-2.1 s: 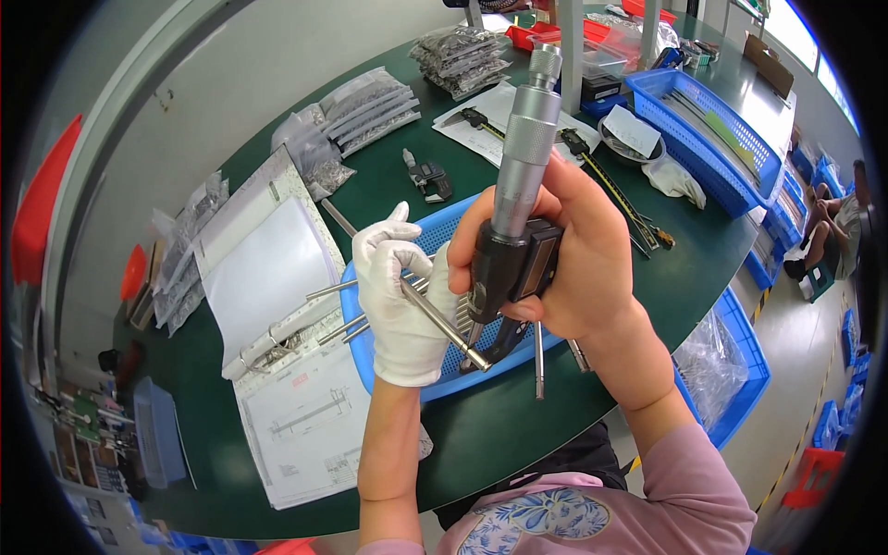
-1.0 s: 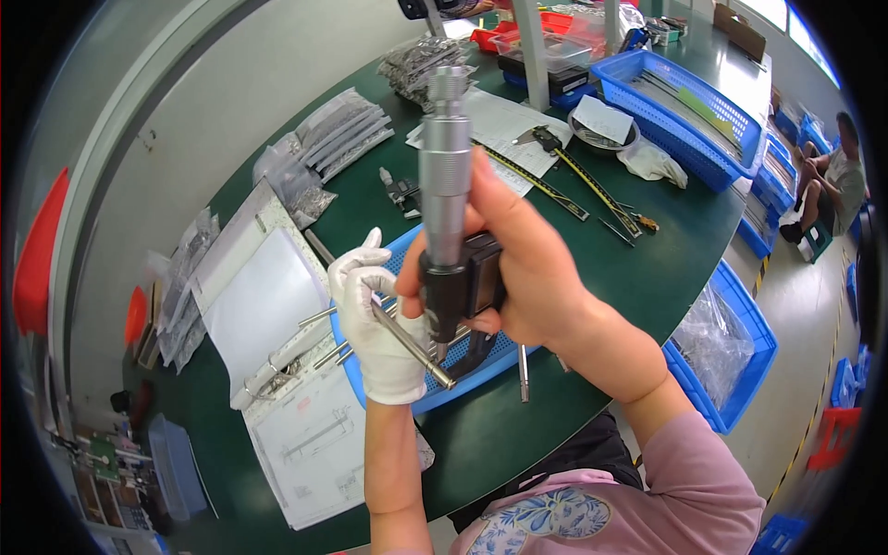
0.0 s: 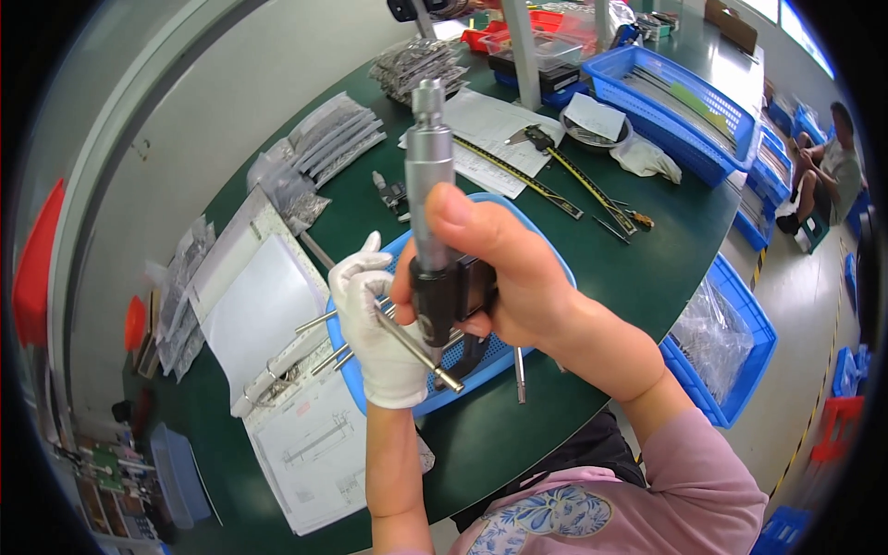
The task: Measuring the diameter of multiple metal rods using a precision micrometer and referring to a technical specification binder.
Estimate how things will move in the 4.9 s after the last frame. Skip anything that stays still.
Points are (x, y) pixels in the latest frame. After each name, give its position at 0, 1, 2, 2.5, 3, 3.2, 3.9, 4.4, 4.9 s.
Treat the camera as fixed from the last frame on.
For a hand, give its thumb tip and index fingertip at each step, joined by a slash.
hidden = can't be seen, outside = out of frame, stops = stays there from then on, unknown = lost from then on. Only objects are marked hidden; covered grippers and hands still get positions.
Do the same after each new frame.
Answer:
black and silver micrometer: (438, 257) (651, 126) hidden hidden hidden hidden hidden hidden hidden
steel rod: (415, 348) (265, 361) outside (346, 536) (368, 539) (366, 541) (365, 541) (380, 545) (364, 538)
left hand: (440, 289)/(395, 287) (208, 356)/(271, 359) outside (287, 541)/outside (347, 536)/(350, 546) (356, 532)/(353, 543) (351, 536)/(354, 550) (362, 537)/(368, 549) (336, 554)/outside
right hand: (443, 188)/(413, 300) (657, 91)/(611, 96) (636, 153)/(648, 158) (714, 173)/(703, 152) (409, 449)/(378, 429) (398, 449)/(373, 428) (395, 455)/(362, 430) (386, 451)/(354, 427) (330, 485)/(320, 472)

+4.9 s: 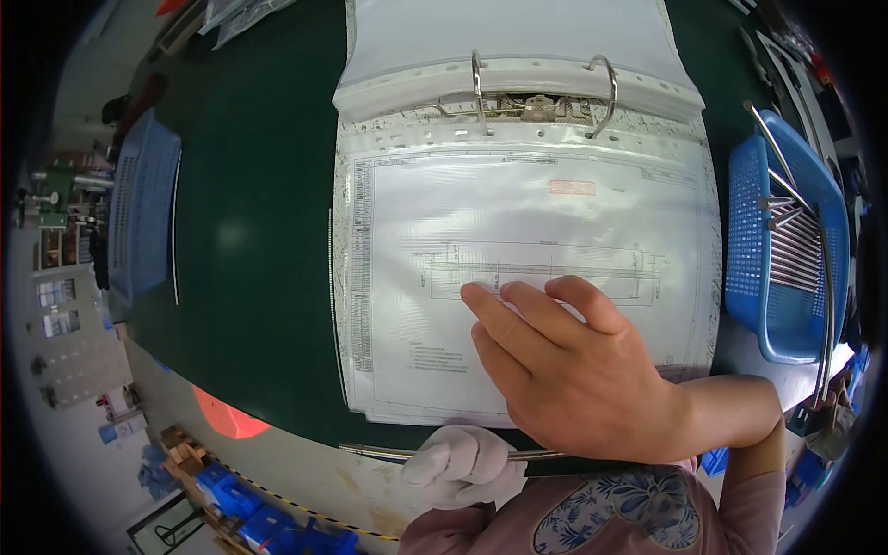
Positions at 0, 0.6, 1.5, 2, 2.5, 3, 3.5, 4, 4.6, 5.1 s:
steel rod: (493, 456) (491, 458) (570, 355) (585, 398) (542, 438) (511, 435) (543, 436) (537, 440) (550, 455) (609, 459)
grey digital micrometer: (774, 88) (774, 88) (774, 88) (774, 88) (774, 88) (774, 88) (774, 88) (774, 88) (761, 73) hidden
small bunch of steel rods: (827, 305) (827, 305) (827, 305) (827, 305) (827, 305) (825, 320) (780, 250) (797, 250) stops
shorter digital caliper: (840, 245) (840, 245) (840, 245) (837, 239) (835, 201) (844, 213) stops
left hand: (431, 479)/(437, 475) (442, 473)/(446, 476) (516, 306)/(518, 388) (537, 350)/(537, 460) (605, 352)/(567, 425) (609, 359)/(571, 413) (613, 371)/(595, 400) (629, 385)/(633, 395) (676, 412)/(669, 424) (702, 433)/(699, 432)
right hand: (521, 366)/(512, 331) (527, 362)/(516, 334) (811, 430)/(816, 427) (827, 266)/(831, 263) (830, 232)/(832, 229) (805, 320)/(808, 305) (767, 249)/(775, 237) (784, 101)/(788, 106) (755, 55)/(759, 71) unknown

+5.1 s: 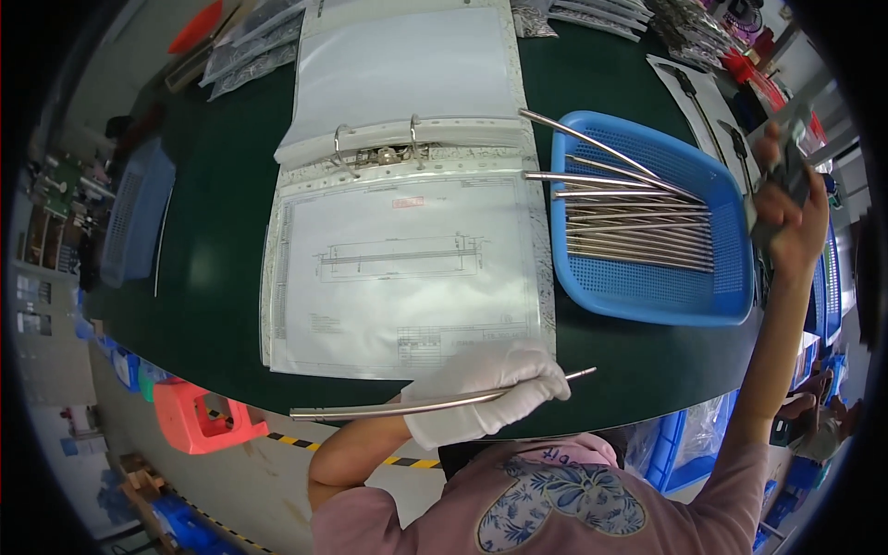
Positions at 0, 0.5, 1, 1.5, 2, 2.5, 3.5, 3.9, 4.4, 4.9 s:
steel rod: (451, 402) (496, 353) (666, 181) (664, 135) (646, 135) hidden hidden (639, 138) (633, 142) (612, 131)
grey digital micrometer: (785, 173) (739, 339) (836, 240) (785, 171) (788, 194) (780, 194) (776, 197) (774, 197) (777, 197) (769, 192)
left hand: (549, 385)/(555, 390) (554, 300)/(585, 368) (695, 133)/(685, 196) (708, 126)/(709, 183) (642, 101)/(659, 145) unknown
right hand: (804, 170)/(766, 128) (758, 310)/(708, 321) (785, 210)/(788, 198) (770, 149)/(751, 134) (781, 156)/(746, 170) (771, 151)/(733, 170) (769, 152)/(731, 170) (774, 147)/(725, 173) (777, 157)/(722, 177) (775, 158)/(731, 171)

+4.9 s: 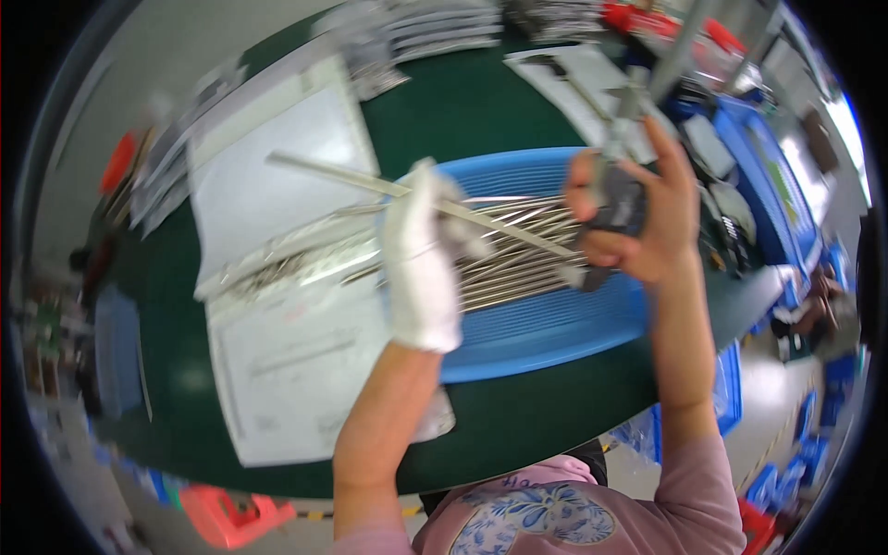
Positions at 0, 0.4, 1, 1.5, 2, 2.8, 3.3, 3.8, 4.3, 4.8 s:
steel rod: (427, 200) (441, 207) (439, 203) (446, 177) (457, 170) (468, 158) (448, 212) (441, 211) (451, 212) (453, 213)
grey digital micrometer: (613, 197) (614, 201) (616, 204) (659, 198) (660, 196) (666, 190) (614, 204) (607, 199) stops
left hand: (427, 168)/(462, 204) (423, 171)/(452, 205) (435, 172)/(463, 210) (464, 157)/(500, 189) (481, 158)/(506, 188) (482, 149)/(515, 175) (435, 176)/(458, 210) (426, 177)/(451, 209) (434, 180)/(460, 212) (433, 181)/(462, 209)
right hand: (652, 125)/(587, 174) (647, 130)/(573, 190) (651, 130)/(587, 190) (665, 140)/(644, 171) (665, 150)/(652, 169) (689, 123)/(637, 168) (646, 132)/(573, 195) (636, 125)/(569, 189) stops

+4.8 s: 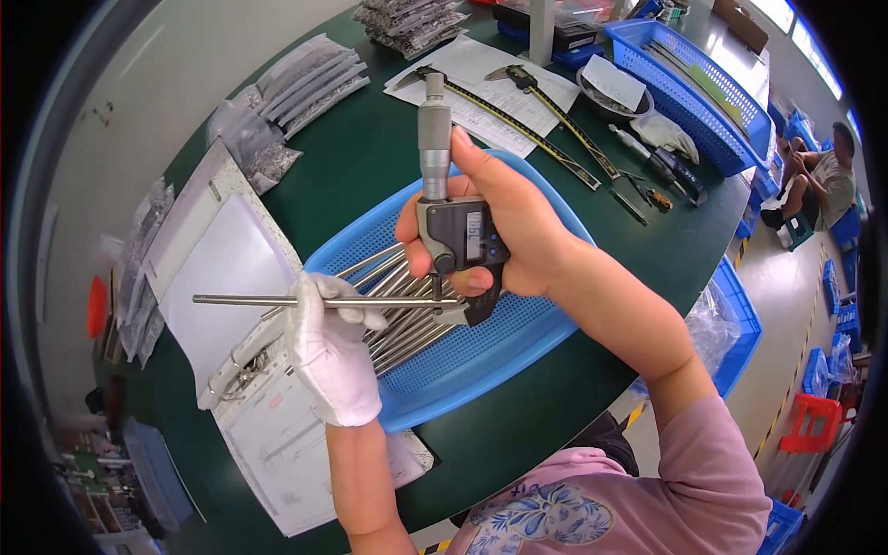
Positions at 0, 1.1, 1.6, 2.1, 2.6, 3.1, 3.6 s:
steel rod: (325, 302) (332, 303) (337, 305) (349, 304) (355, 307) (369, 304) (371, 304)
left hand: (296, 283)/(331, 295) (303, 282)/(340, 298) (293, 282)/(333, 298) (301, 281)/(341, 297) (293, 284)/(333, 299) (316, 280)/(356, 296) (303, 279)/(345, 298)

